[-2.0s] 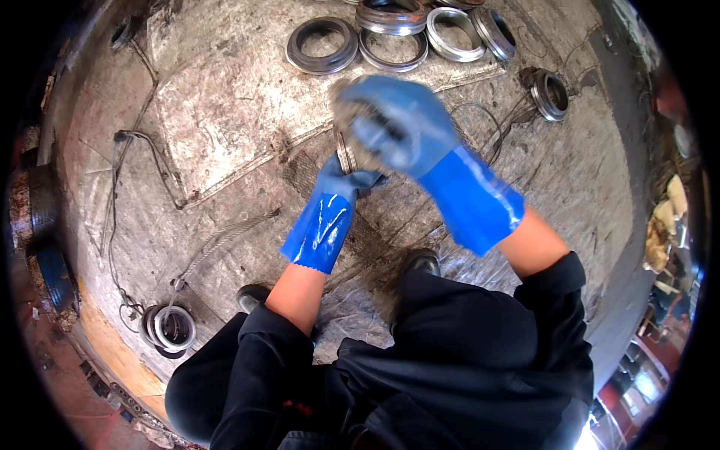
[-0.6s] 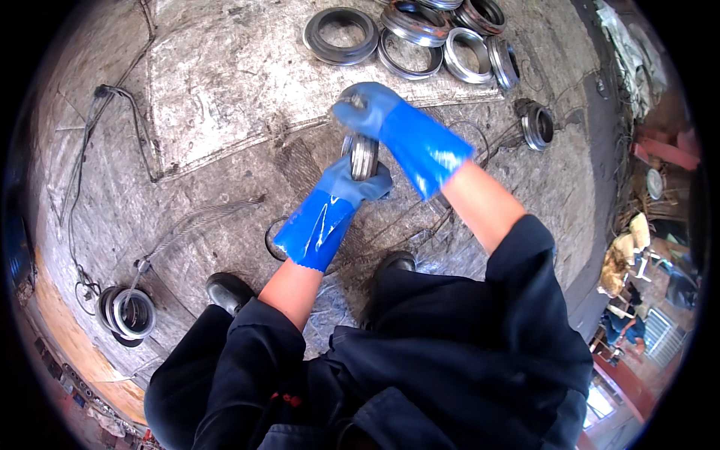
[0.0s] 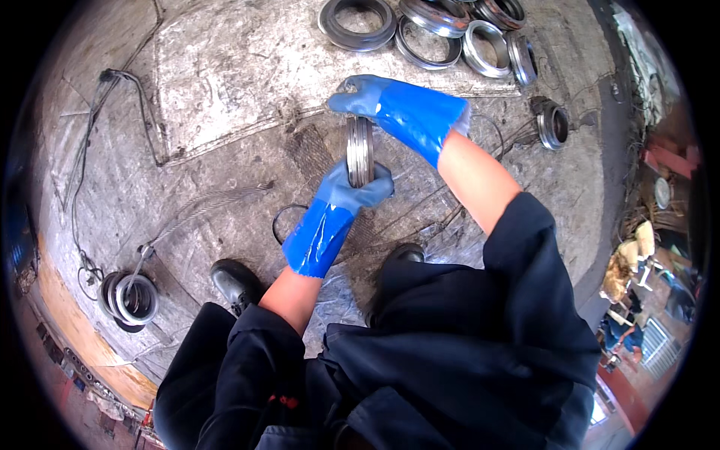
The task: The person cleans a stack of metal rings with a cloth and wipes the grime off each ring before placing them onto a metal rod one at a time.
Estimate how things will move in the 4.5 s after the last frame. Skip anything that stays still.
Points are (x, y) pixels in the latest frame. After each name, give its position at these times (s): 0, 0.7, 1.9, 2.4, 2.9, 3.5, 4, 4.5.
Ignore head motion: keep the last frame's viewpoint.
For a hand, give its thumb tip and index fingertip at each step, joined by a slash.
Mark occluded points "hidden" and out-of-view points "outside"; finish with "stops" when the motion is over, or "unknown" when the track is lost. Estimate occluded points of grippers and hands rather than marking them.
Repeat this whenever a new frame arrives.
shiny grooved steel ring: (359, 150) (399, 130) (392, 147) (394, 187) (389, 163) (397, 154) (404, 147) hidden
dirty gray cloth: (344, 90) (494, 98) (392, 87) (437, 120) (399, 119) (397, 144) (398, 86) (416, 135)
left hand: (380, 180)/(381, 176) (424, 155)/(425, 145) (401, 173)/(406, 166) (416, 180)/(417, 171) (407, 150)/(410, 144) (387, 135)/(397, 131) (422, 192)/(419, 175) (413, 161)/(418, 154)
right hand: (330, 107)/(346, 86) (485, 93)/(475, 73) (385, 100)/(393, 80) (444, 84)/(436, 84) (383, 123)/(385, 112) (390, 151)/(393, 124) (386, 94)/(397, 83) (402, 138)/(403, 118)

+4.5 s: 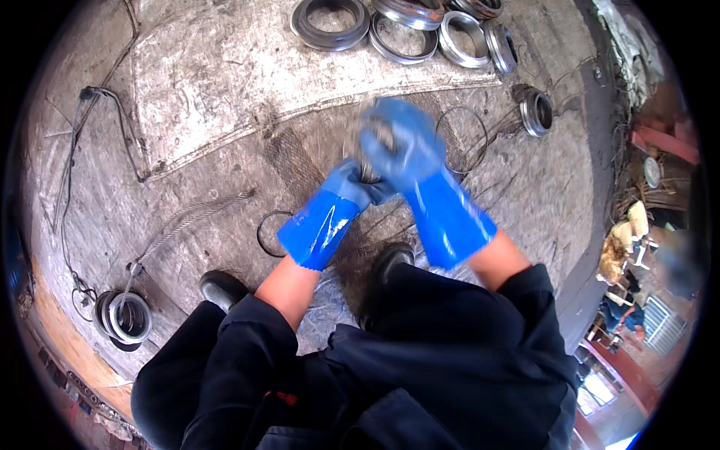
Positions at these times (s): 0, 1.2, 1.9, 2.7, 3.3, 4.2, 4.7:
shiny grooved steel ring: hidden (369, 160) (350, 153) (353, 148) (243, 199) (151, 241) (139, 303)
dirty gray cloth: (371, 133) (379, 100) (350, 103) (438, 126) (438, 126) hidden hidden
looped steel wire cable: (186, 219) (186, 219) (186, 219) (186, 219) (186, 219) (183, 235) (176, 257)
left hand: (379, 160)/(384, 152) (396, 189)/(398, 182) (371, 171)/(375, 163) (382, 176)/(368, 167) (235, 192)/(239, 191) (144, 224)/(147, 224) (127, 308)/(130, 309)
right hand: (361, 138)/(360, 117) (369, 99)/(373, 94) (333, 113)/(335, 97) (438, 96)/(446, 77) (273, 190)/(264, 182) (243, 208)/(235, 204) (256, 224)/(246, 217)

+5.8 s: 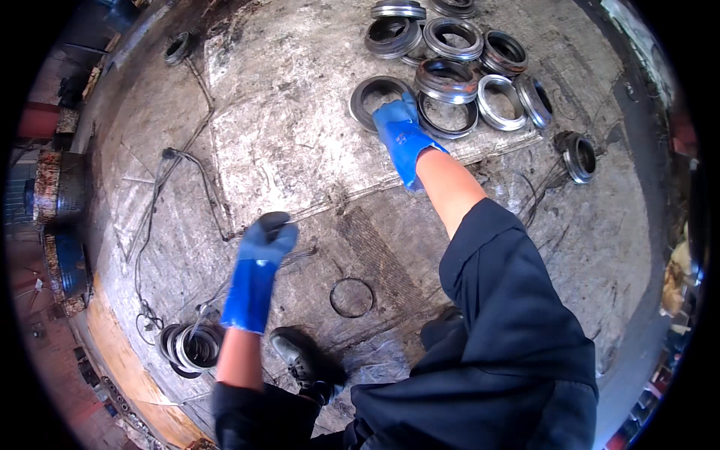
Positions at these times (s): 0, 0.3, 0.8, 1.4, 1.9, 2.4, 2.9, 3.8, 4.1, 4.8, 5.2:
wide dark steel ring: (381, 103) (371, 150) (394, 220) (396, 210) (391, 221) (395, 227) (397, 232) (409, 231) (413, 231) (419, 240) (412, 261)
dirty gray cloth: hidden hidden hidden (458, 145) (360, 179) (378, 243) (363, 182) (387, 220) (381, 179) (393, 185) (390, 201)
left hand: (293, 228)/(287, 219) (322, 222)/(342, 223) (373, 204)/(393, 191) (416, 222)/(413, 206) (406, 227)/(409, 216) (402, 219)/(410, 211) (413, 248)/(423, 242) (421, 233)/(423, 222) (422, 234)/(429, 225) (435, 249)/(436, 236) (424, 268)/(426, 245)
right hand: (384, 123)/(383, 123) (371, 178)/(379, 171) (419, 253)/(418, 225) (448, 164)/(443, 148) (357, 199)/(367, 171) (382, 245)/(371, 211) (367, 192)/(381, 169) (389, 231)/(386, 211) (381, 192)/(389, 184) (396, 194)/(408, 175) (386, 187)/(386, 181)

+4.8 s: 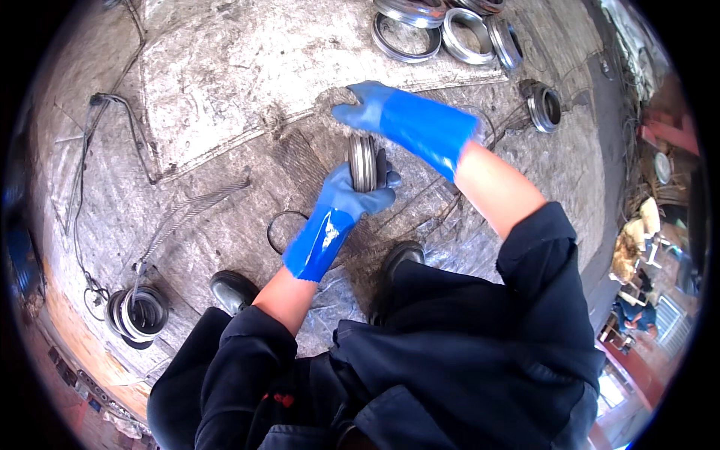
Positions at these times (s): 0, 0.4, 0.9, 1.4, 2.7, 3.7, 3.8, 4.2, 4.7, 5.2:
wide dark steel ring: (366, 164) (358, 184) (385, 178) (348, 141) (350, 153) (371, 211) (372, 209) (371, 182) (370, 151) (318, 151)
dirty gray cloth: (335, 103) (332, 118) (459, 115) (402, 137) (400, 97) (407, 118) (417, 111) (345, 173) (385, 99) (397, 128)
left hand: (382, 176)/(383, 161) (370, 197)/(372, 171) (395, 154)/(402, 161) (377, 153)/(375, 143) (368, 170)/(373, 162) (378, 191)/(385, 187) (390, 190)/(391, 184) (360, 145)/(370, 142) (381, 184)/(375, 168) (287, 122)/(304, 127)
right hand: (338, 112)/(352, 94) (327, 102)/(327, 97) (462, 75)/(432, 64) (406, 105)/(414, 104) (416, 61)/(402, 66) (390, 105)/(405, 97) (412, 100)/(427, 88) (356, 167)/(349, 147) (380, 97)/(396, 90) (409, 149)/(413, 124)

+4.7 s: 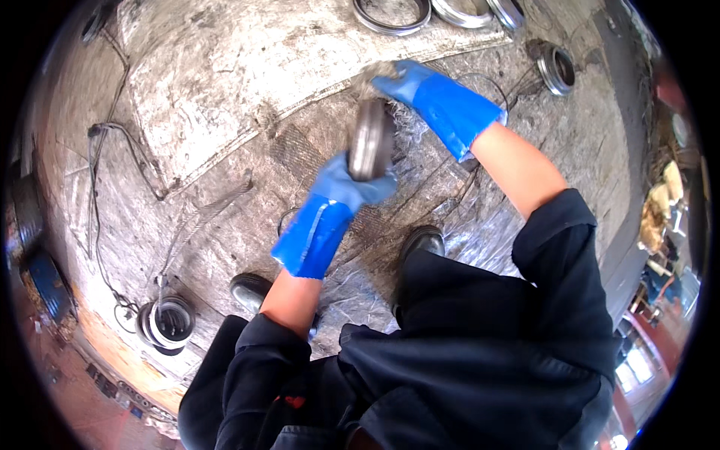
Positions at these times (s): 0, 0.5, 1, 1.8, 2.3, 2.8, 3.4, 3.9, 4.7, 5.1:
wide dark steel ring: (370, 139) (318, 146) (340, 133) (336, 135) (347, 134) (321, 152) (246, 194) (229, 207) (168, 305) (175, 309)
dirty gray cloth: (379, 82) (402, 111) (374, 117) (339, 127) (444, 129) (196, 233) stops
looped steel wire cable: (202, 220) (202, 220) (202, 220) (202, 220) (202, 220) (202, 220) (189, 232) (186, 265) (189, 280) (208, 268)
left hand: (386, 173)/(379, 156) (279, 122)/(301, 123) (351, 112)/(316, 100) (331, 114)/(296, 103) (351, 113)/(323, 104) (310, 136)/(307, 130) (214, 197)/(227, 190) (217, 193)/(220, 191) (155, 297)/(154, 299) (157, 328)/(148, 329)
right hand: (373, 81)/(392, 70) (414, 131)/(415, 104) (348, 141)/(348, 139) (333, 138)/(325, 127) (443, 120)/(435, 108) (354, 155)/(353, 146) (247, 193)/(244, 191) (266, 198)/(266, 192) (277, 232)/(262, 229) (290, 226)/(274, 221)

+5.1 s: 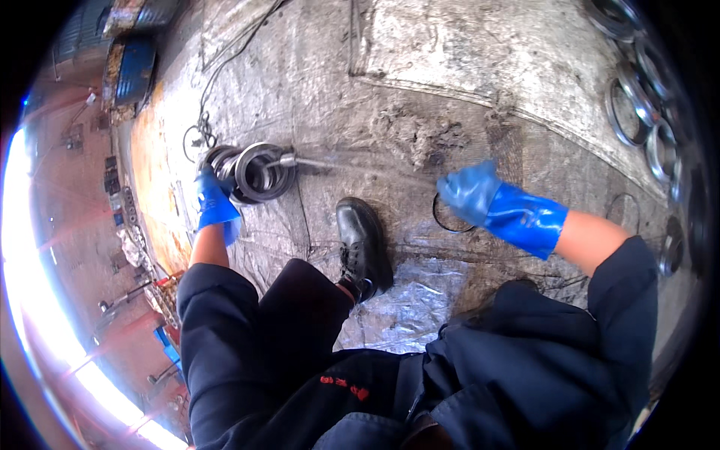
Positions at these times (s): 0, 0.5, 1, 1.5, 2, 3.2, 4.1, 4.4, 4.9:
thick rust-stained steel ring: (638, 92) (638, 92) (638, 92) (638, 92) (645, 102) hidden (509, 70) (514, 82) (521, 98)
dirty gray cloth: (433, 136) (433, 136) (636, 192) (655, 271) hidden (572, 76) (621, 32) outside outside
looped steel wire cable: (366, 169) (393, 173) stops
left hand: (226, 176)/(214, 170) (380, 153)/(378, 114) (566, 185)/(585, 147) (479, 155)/(479, 137) (433, 209)/(441, 190) (483, 42)/(472, 52) (528, 64)/(532, 65) (526, 67)/(524, 70) (513, 95)/(524, 102)
right hand: (455, 197)/(443, 181) (460, 219)/(459, 206) (581, 163)/(566, 149) (638, 249)/(646, 243) (640, 100)/(642, 89) (537, 61)/(524, 37) (638, 122)/(641, 103) (501, 35)/(515, 3) (515, 28)/(518, 41)

